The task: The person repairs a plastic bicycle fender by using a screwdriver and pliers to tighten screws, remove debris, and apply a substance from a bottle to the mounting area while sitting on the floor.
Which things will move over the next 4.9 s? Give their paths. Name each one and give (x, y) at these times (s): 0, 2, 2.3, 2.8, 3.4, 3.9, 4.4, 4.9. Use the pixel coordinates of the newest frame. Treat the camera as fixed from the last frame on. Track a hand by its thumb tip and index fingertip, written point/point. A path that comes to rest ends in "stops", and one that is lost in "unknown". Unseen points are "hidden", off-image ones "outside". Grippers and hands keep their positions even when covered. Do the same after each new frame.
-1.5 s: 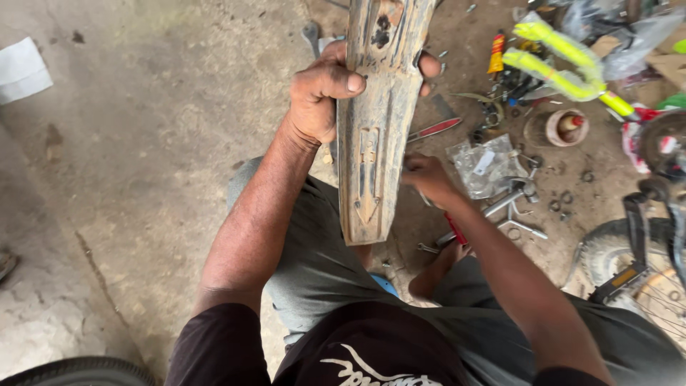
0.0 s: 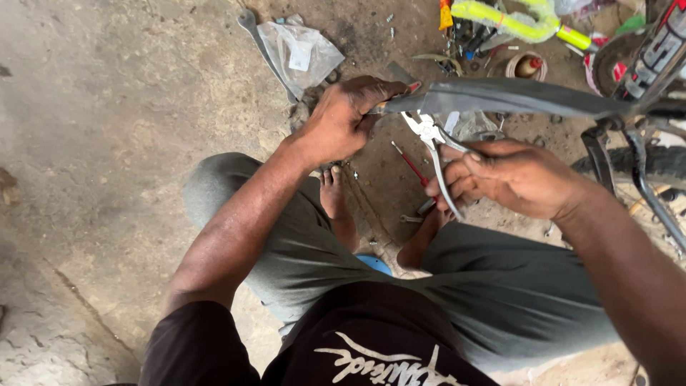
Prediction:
grey plastic bicycle fender: (482, 96) hidden (357, 93) (351, 64) (288, 82) (297, 107) (288, 86) (288, 92)
metal pliers: (437, 152) (365, 187) stops
red-handled screwdriver: (416, 172) (413, 164) (412, 163) (453, 149) (382, 212) (361, 196) (335, 192) (339, 180)
right hand: (468, 159)/(432, 160) (415, 177)/(422, 172) (412, 169)/(413, 163) (509, 123)/(466, 108) (395, 267)/(382, 223) (377, 242)/(369, 202) (348, 231)/(334, 197) (341, 211)/(328, 184)

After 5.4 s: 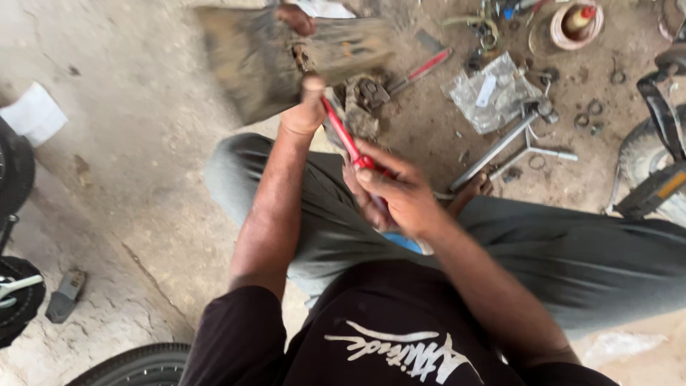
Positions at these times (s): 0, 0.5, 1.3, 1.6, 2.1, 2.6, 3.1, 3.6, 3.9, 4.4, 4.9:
grey plastic bicycle fender: (292, 59) (303, 49) (296, 46) (299, 49) (279, 31) (316, 70) (332, 68) (327, 72) (328, 80) (317, 84) (356, 104)
metal pliers: (387, 166) (387, 166) (387, 166) (387, 166) (387, 166) (387, 166) (399, 151) (413, 135) (396, 128) (410, 143) (439, 161)
red-handled screwdriver: (352, 148) (344, 149) (318, 152) (318, 152) (363, 135) (386, 155) (382, 172) (377, 197) stops
left hand: (311, 78)/(299, 19) (258, 47)/(303, 15) (221, 42)/(283, 7) (212, 38)/(277, 10) (301, 21)/(267, 4) (286, 25)/(291, 17) (295, 17)/(306, 11) (295, 27)/(313, 23) (303, 25)/(311, 24) (268, 48)/(333, 25) (323, 63)/(391, 49)
right hand: (366, 169)/(353, 138) (355, 178)/(341, 148) (341, 177)/(329, 150) (338, 179)/(328, 149) (394, 162)/(389, 140) (385, 184)/(393, 168) (388, 188)/(393, 175) (409, 139)/(397, 128) (378, 163)/(381, 134) (388, 201)/(384, 144) (441, 219)/(418, 172)

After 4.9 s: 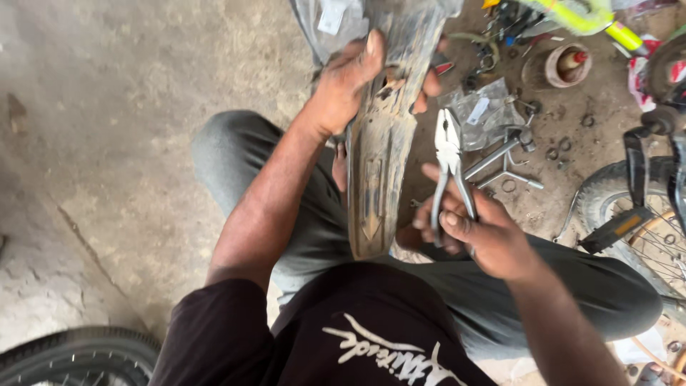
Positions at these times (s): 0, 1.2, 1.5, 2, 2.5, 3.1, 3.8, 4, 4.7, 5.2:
grey plastic bicycle fender: (390, 94) (450, 65) (451, 58) (409, 92) (392, 68) (380, 77) (370, 122) (366, 121) (367, 123) (367, 128)
metal pliers: (450, 166) (425, 164) (395, 188) (442, 172) (411, 150) (426, 161) (422, 169) (428, 169) (433, 155) (427, 170)
left hand: (372, 45)/(432, 48) (429, 107)/(427, 107) (429, 94)/(429, 95) (414, 81)/(420, 74) (393, 63)/(401, 64) (404, 131)/(407, 51) (396, 163)/(390, 106) (393, 126)/(385, 99) (395, 133)/(389, 95) (394, 137)/(389, 104)
right hand: (446, 222)/(425, 174) (428, 225)/(391, 164) (379, 214)/(372, 183) (431, 240)/(403, 204) (388, 192)/(386, 167) (401, 200)/(400, 173) (404, 214)/(401, 197) (407, 211)/(404, 195) (404, 195)/(409, 157) (403, 209)/(399, 183)

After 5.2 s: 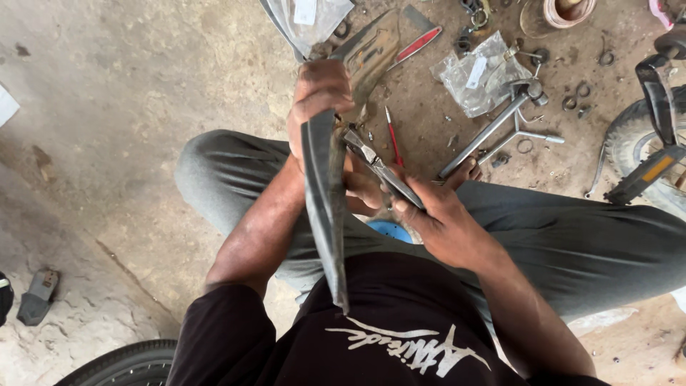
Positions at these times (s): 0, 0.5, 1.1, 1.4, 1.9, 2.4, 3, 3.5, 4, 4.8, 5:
grey plastic bicycle fender: (330, 131) (338, 138) (324, 125) (428, 127) (412, 95) (401, 79) (393, 93) (409, 98) (400, 95) (398, 90) (398, 84)
metal pliers: (382, 169) (379, 172) (370, 171) (430, 171) (427, 155) (404, 154) (400, 162) (440, 143) (391, 177) (433, 114) (427, 133)
left hand: (359, 134)/(348, 101) (369, 149)/(358, 109) (366, 207)/(357, 88) (331, 123)/(334, 96) (385, 149)/(397, 102) (393, 142)/(381, 71) (395, 142)/(385, 90) (392, 139)/(389, 118) (400, 145)/(390, 112) (379, 131)/(378, 108) (388, 142)/(384, 108)
right hand: (394, 202)/(386, 175) (388, 201)/(381, 171) (388, 205)/(367, 225) (434, 192)/(421, 186) (438, 173)/(433, 180) (413, 189)/(393, 171) (399, 194)/(386, 172) (453, 171)/(452, 148) (395, 207)/(385, 200) (467, 151)/(470, 114) (429, 169)/(427, 156)

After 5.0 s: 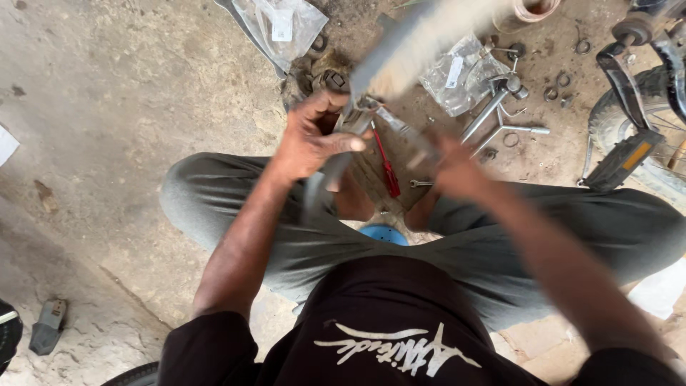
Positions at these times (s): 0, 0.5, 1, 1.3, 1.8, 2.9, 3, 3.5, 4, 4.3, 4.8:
grey plastic bicycle fender: (370, 88) (364, 89) (360, 84) (362, 84) (367, 81) (272, 91) (263, 81) (277, 98) (366, 143) (356, 151) (342, 147)
metal pliers: (407, 132) (403, 96) (353, 162) (405, 102) (386, 128) hidden hidden (381, 107) hidden hidden hidden
red-handled screwdriver: (386, 162) (386, 162) (386, 162) (386, 162) (386, 162) (386, 162) (386, 162) (402, 182) (395, 183) (363, 172) (345, 151)
left hand: (366, 145)/(359, 112) (353, 137)/(349, 107) (369, 132)/(348, 92) (356, 134)/(350, 105) (380, 133)/(348, 67) (320, 92)/(312, 75) (301, 92)/(299, 77) (281, 108)/(289, 104) (375, 170)/(387, 156) (373, 187)/(375, 159) (379, 183)/(372, 163)
right hand: (416, 167)/(412, 154) (448, 122)/(444, 90) (354, 194)/(345, 193) (434, 128)/(436, 101) (378, 142)/(375, 132) (378, 93)/(367, 100) (359, 124)/(353, 123) (396, 164)/(404, 155) (434, 203)/(437, 168) (411, 186)/(414, 150) (391, 184)/(404, 141)

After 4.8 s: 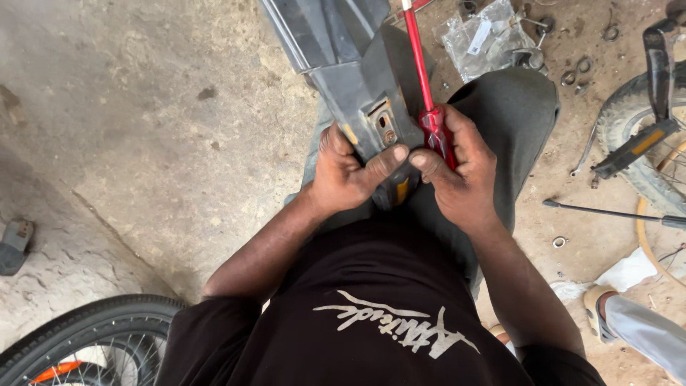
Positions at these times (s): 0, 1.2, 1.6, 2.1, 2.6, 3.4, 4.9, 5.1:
grey plastic bicycle fender: (367, 105) (346, 25) (350, 22) (380, 26) (403, 36) (390, 27) (460, 98) (492, 107)
red-handled screwdriver: (426, 94) (516, 173) (511, 158) (516, 146) (517, 164) (550, 135) (571, 228) (568, 240)
left hand: (402, 152)/(398, 128) (407, 66)/(401, 54) (405, 63)/(395, 55) (421, 65)/(408, 48) (435, 80)/(420, 66) (432, 75)/(419, 62) (467, 159)/(464, 135) (480, 166)/(476, 131)
right hand: (412, 155)/(432, 109) (556, 245)/(576, 181) (546, 232)/(572, 165) (564, 227)/(580, 160) (560, 241)/(561, 171) (587, 195)/(596, 128) (614, 304)/(608, 246) (609, 310)/(608, 258)

